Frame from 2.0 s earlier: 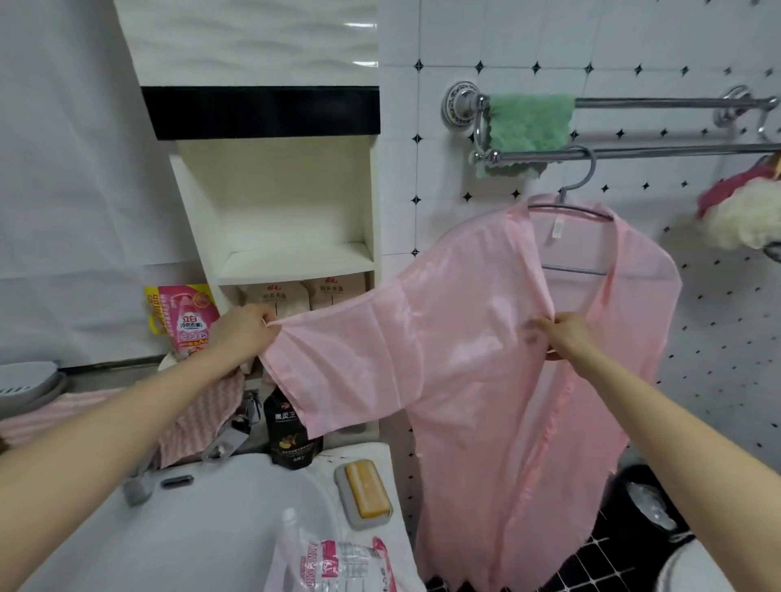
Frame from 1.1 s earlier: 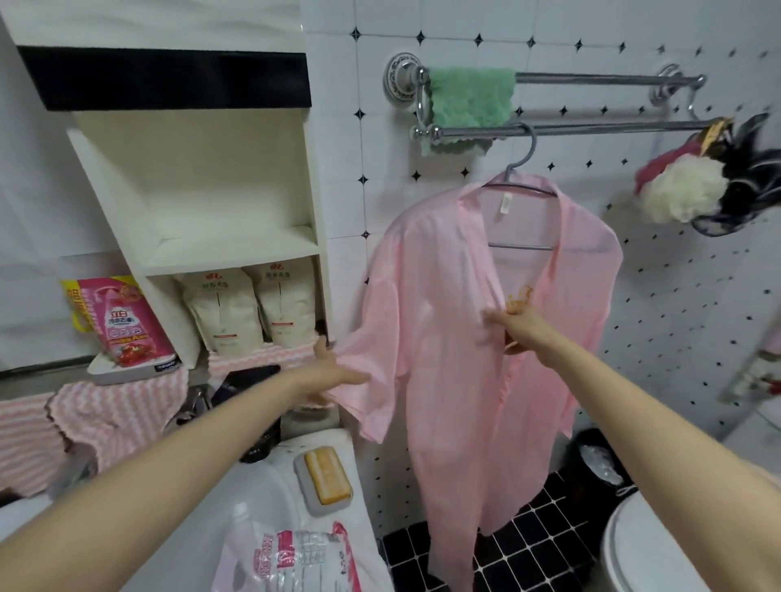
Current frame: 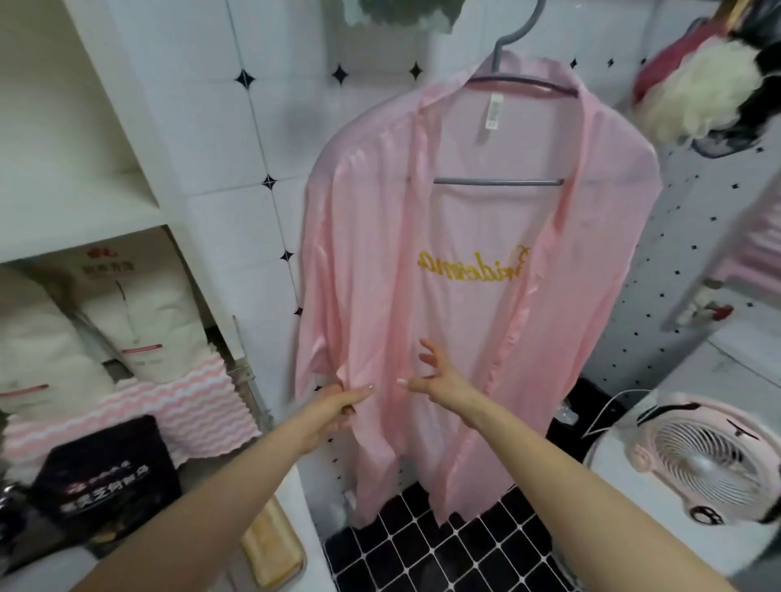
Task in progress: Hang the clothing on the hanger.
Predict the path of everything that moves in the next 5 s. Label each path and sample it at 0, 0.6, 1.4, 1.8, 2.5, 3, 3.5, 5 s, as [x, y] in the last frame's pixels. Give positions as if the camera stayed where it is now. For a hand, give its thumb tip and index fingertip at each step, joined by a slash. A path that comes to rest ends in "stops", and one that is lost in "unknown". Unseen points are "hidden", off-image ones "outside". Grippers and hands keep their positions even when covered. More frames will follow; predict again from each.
pink satin robe: [470, 287] [449, 293] [455, 295] [455, 294] [441, 324] [470, 312] [477, 295] [493, 339]
left hand: [377, 388]/[365, 395] [325, 394]/[313, 387] [315, 412]/[305, 411] [308, 387]/[298, 394] [364, 363]/[348, 372] [600, 162]/[598, 114] [529, 106]/[554, 91] [491, 342]/[489, 351]
right hand: [397, 379]/[419, 341] [471, 362]/[467, 369] [487, 430]/[486, 427] [508, 386]/[498, 379] [582, 356]/[573, 338] [633, 209]/[637, 174] [628, 241]/[627, 238] [646, 417]/[633, 389]

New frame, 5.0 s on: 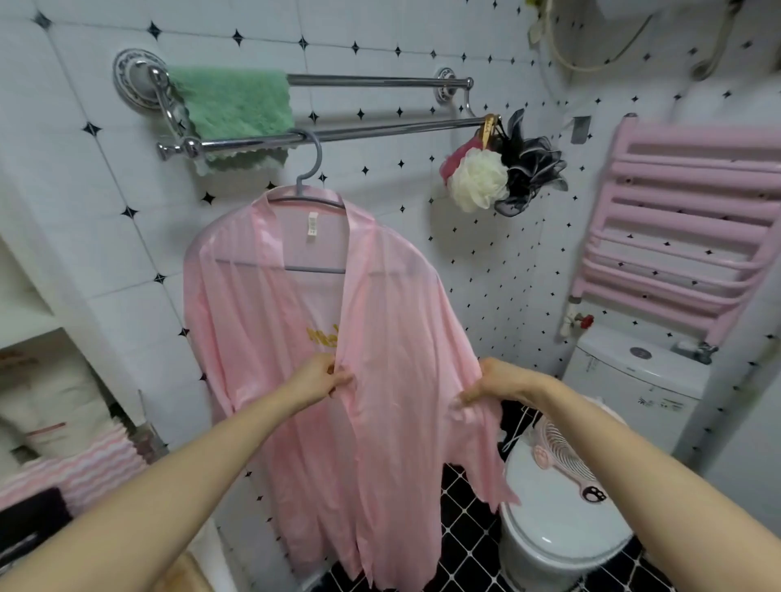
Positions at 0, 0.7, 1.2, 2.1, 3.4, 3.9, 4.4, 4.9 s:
pink satin robe: [344, 372] [348, 376] [357, 374] [350, 371] [343, 369] [340, 369] [343, 384] [347, 394]
left hand: [348, 375]/[343, 382] [378, 410]/[351, 376] [332, 405]/[325, 409] [315, 410]/[312, 419] [322, 462]/[321, 482] [563, 520]/[552, 494] outside [611, 560]/[613, 559]
right hand: [447, 409]/[450, 393] [443, 435]/[442, 414] [487, 442]/[506, 433] [478, 416]/[486, 414] [548, 494]/[553, 485] [554, 487]/[553, 489] [661, 527]/[639, 509] [696, 546]/[660, 536]

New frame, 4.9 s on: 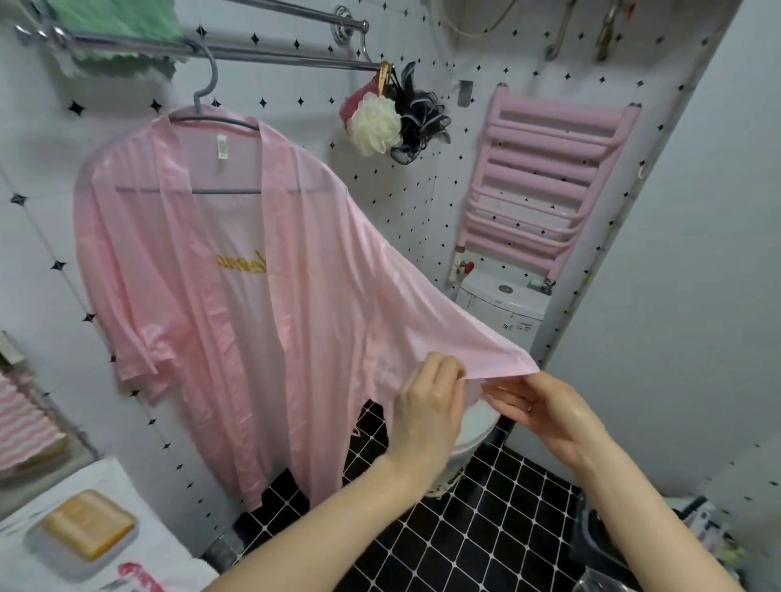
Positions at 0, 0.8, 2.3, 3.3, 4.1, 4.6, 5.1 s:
left hand: [461, 383]/[462, 383] [369, 409]/[373, 407] [393, 380]/[380, 375] [401, 432]/[414, 406] [385, 416]/[405, 397] [413, 458]/[438, 438] [434, 465]/[460, 443]
right hand: [513, 375]/[494, 374] [518, 352]/[499, 342] [518, 341]/[495, 333] [479, 430]/[457, 406] [430, 451]/[403, 429] [473, 449]/[446, 427] [474, 468]/[449, 430]

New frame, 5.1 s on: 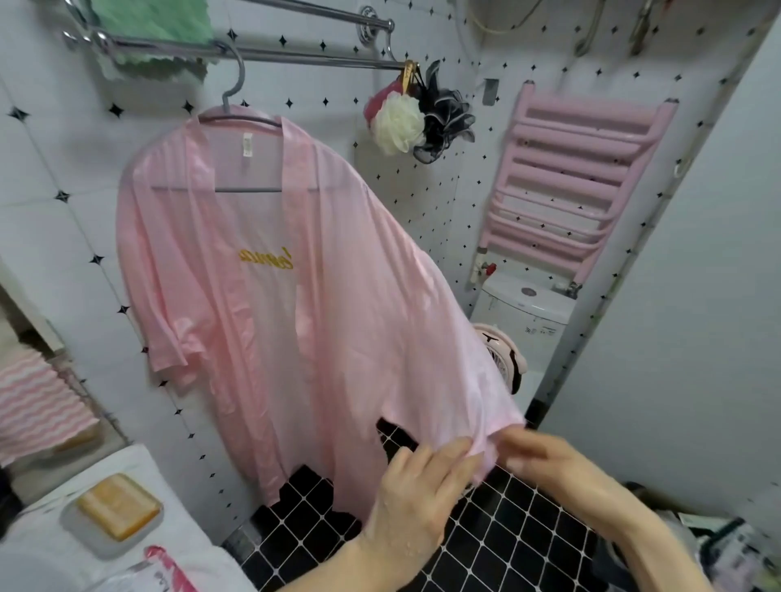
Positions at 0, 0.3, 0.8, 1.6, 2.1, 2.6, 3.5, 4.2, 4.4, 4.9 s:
pink satin robe: [290, 305] [283, 303] [285, 301] [272, 300] [286, 297] [288, 297] [274, 306] [271, 311] [261, 292] [266, 290]
left hand: [452, 466]/[479, 445] [459, 452]/[478, 435] [492, 518]/[521, 507] [171, 334]/[154, 333] [168, 345]/[156, 352] [127, 370]/[152, 381] [170, 378]/[159, 389] [143, 307]/[145, 303] [146, 162]/[138, 135] [138, 161]/[149, 163]
right hand: [493, 471]/[468, 432] [502, 459]/[481, 417] [532, 393]/[512, 374] [401, 316]/[390, 307] [232, 328]/[257, 305] [224, 324]/[243, 299] [279, 330]/[281, 330] [311, 292]/[304, 282] [346, 166]/[350, 148] [309, 148]/[308, 134]

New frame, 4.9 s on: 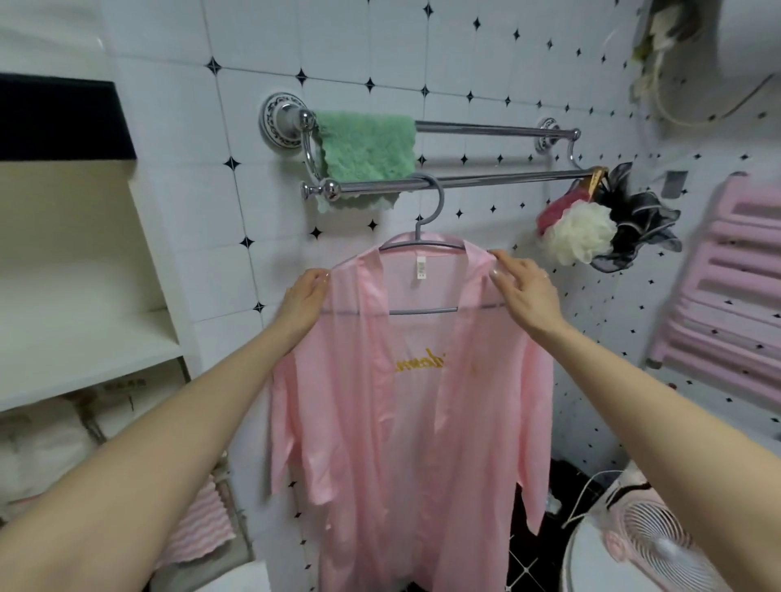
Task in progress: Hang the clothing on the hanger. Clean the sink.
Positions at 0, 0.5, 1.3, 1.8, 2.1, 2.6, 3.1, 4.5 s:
pink satin robe: [412, 409] [415, 412] [401, 383] stops
green cleaning cloth: [365, 154] [365, 154] [365, 154] [368, 146] [381, 149] [339, 117] outside outside
left hand: [325, 279]/[331, 277] [322, 268]/[312, 263] [244, 489]/[261, 478] [253, 189]/[266, 186] [267, 160]/[280, 162] [178, 243]/[190, 224] outside unknown
right hand: [495, 273]/[489, 253] [503, 279]/[504, 245] [334, 446]/[303, 443] [343, 153]/[325, 149] [304, 130]/[311, 137] [311, 152]/[295, 131] outside outside

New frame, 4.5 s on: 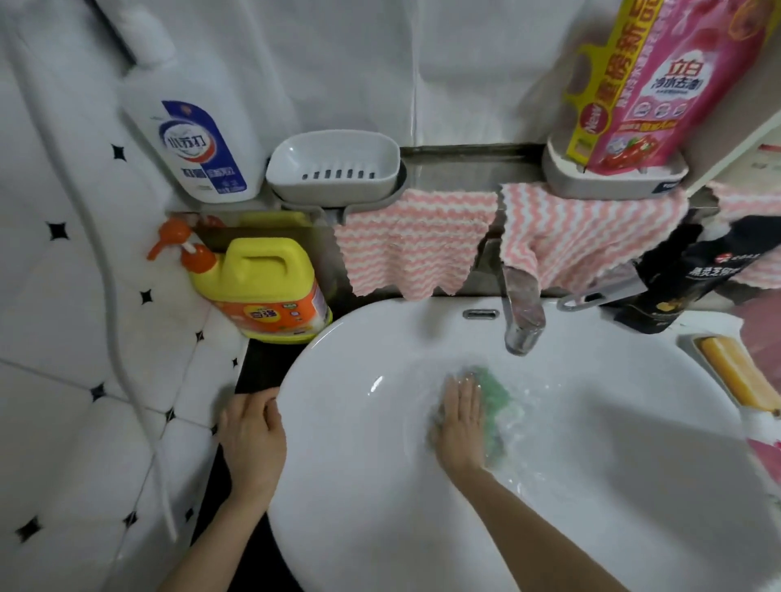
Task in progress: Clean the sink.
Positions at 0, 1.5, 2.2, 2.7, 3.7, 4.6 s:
green cleaning cloth: [478, 413] [491, 424] [641, 391] [601, 497] [549, 530] [404, 538]
left hand: [268, 410]/[272, 395] [439, 481]/[454, 449] [480, 455]/[480, 431] [425, 462]/[425, 440] [371, 459]/[369, 436] [364, 465]/[365, 444]
right hand: [442, 418]/[458, 381] [478, 450]/[466, 414] [623, 427]/[621, 372] [565, 499]/[556, 475] [551, 573]/[536, 547] [393, 579]/[385, 530]

